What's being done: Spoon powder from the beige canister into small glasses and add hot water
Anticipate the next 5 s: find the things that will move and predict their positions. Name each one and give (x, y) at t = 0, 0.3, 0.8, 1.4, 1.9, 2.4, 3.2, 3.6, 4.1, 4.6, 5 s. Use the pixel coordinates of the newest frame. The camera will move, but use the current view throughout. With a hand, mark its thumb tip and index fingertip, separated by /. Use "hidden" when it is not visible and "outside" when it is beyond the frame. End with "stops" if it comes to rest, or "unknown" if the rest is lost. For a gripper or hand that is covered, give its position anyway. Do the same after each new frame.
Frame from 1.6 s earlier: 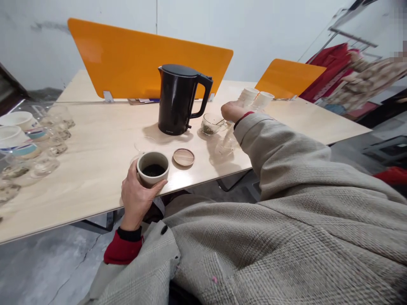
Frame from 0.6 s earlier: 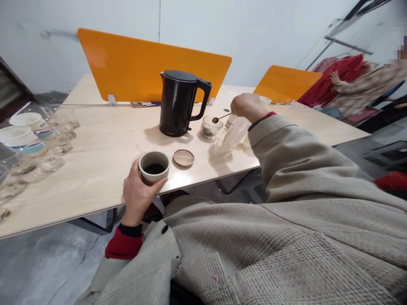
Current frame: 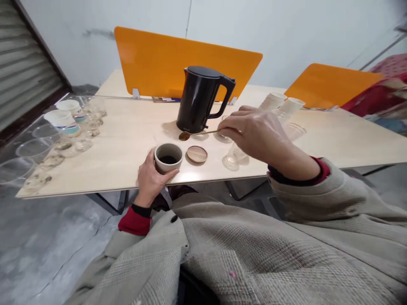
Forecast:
beige canister: (168, 159) (168, 160) (169, 160) (169, 160) (169, 160) (169, 161) (168, 159) (168, 160) (174, 164) stops
round wooden lid: (196, 154) (196, 154) (196, 154) (196, 154) (196, 154) (196, 154) (196, 154) (196, 154) (196, 154) (196, 153) (180, 153)
long gold spoon: (202, 133) (183, 147) (180, 159) (179, 151) (182, 125) (174, 130) (242, 112) (229, 127) (233, 126) stops
left hand: (175, 169)/(156, 148) (175, 170)/(157, 148) (176, 170)/(157, 148) (176, 170)/(157, 148) (176, 169)/(157, 148) (176, 170)/(157, 148) (174, 168)/(156, 148) (175, 169)/(156, 148) (182, 174)/(162, 152) (185, 176)/(165, 154) (185, 176)/(165, 154)
right hand: (221, 128)/(216, 137) (196, 141)/(198, 151) (192, 150)/(193, 158) (195, 142)/(194, 148) (196, 120)/(195, 127) (185, 126)/(185, 135) (253, 107)/(252, 111) (230, 125)/(234, 123) (194, 162)/(194, 142) (190, 160)/(191, 146) (177, 168)/(172, 141)

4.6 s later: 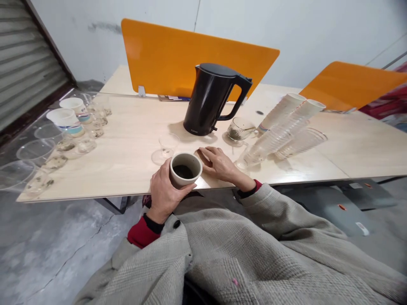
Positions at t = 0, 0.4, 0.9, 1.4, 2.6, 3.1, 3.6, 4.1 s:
beige canister: (185, 171) (182, 171) (180, 173) (194, 166) (163, 123) stops
round wooden lid: (205, 157) (192, 160) (183, 166) (201, 158) (163, 114) stops
left hand: (193, 183)/(172, 158) (194, 182)/(172, 158) (194, 182)/(173, 157) (182, 180)/(168, 159) (155, 169)/(150, 161) stops
right hand: (198, 164)/(199, 149) (187, 176)/(182, 146) (178, 180)/(173, 154) (191, 171)/(189, 142) (159, 124)/(159, 108) (206, 123)/(204, 117) (239, 97)/(247, 84) (236, 85)/(238, 96)

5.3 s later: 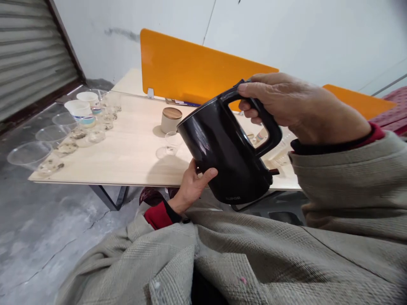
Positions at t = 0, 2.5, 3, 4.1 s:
black electric kettle: (226, 151) (215, 146) (216, 145) (213, 110)
left hand: (217, 168)/(209, 157) (204, 153)/(208, 157) (208, 154)/(207, 156) (163, 151)/(154, 143)

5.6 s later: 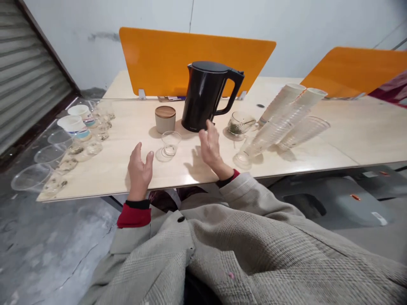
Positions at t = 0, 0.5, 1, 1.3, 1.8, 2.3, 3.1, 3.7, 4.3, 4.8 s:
left hand: (152, 152)/(142, 143) (166, 155)/(161, 139) unknown
right hand: (202, 129)/(206, 117) (181, 155)/(175, 143) (183, 152)/(183, 140) (182, 154)/(186, 140) (180, 158)/(184, 144) (182, 157)/(185, 143) (180, 160)/(186, 146) stops

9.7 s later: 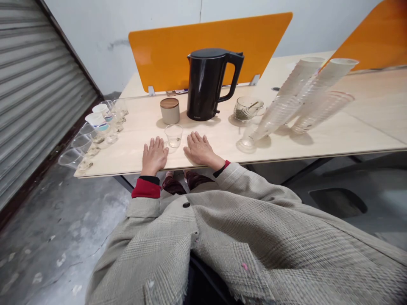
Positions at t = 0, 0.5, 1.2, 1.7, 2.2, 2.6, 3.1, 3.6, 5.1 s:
long gold spoon: (252, 106) (252, 106) (252, 106) (252, 106) (252, 106) (252, 106) (252, 106) (252, 106) (233, 99)
right hand: (186, 148)/(189, 136) (185, 147)/(189, 136) (185, 147)/(188, 135) (185, 147)/(188, 136) (185, 148)/(188, 136) (185, 148)/(188, 137) (184, 148)/(188, 136) (223, 112)/(229, 98) (259, 86)/(250, 96)

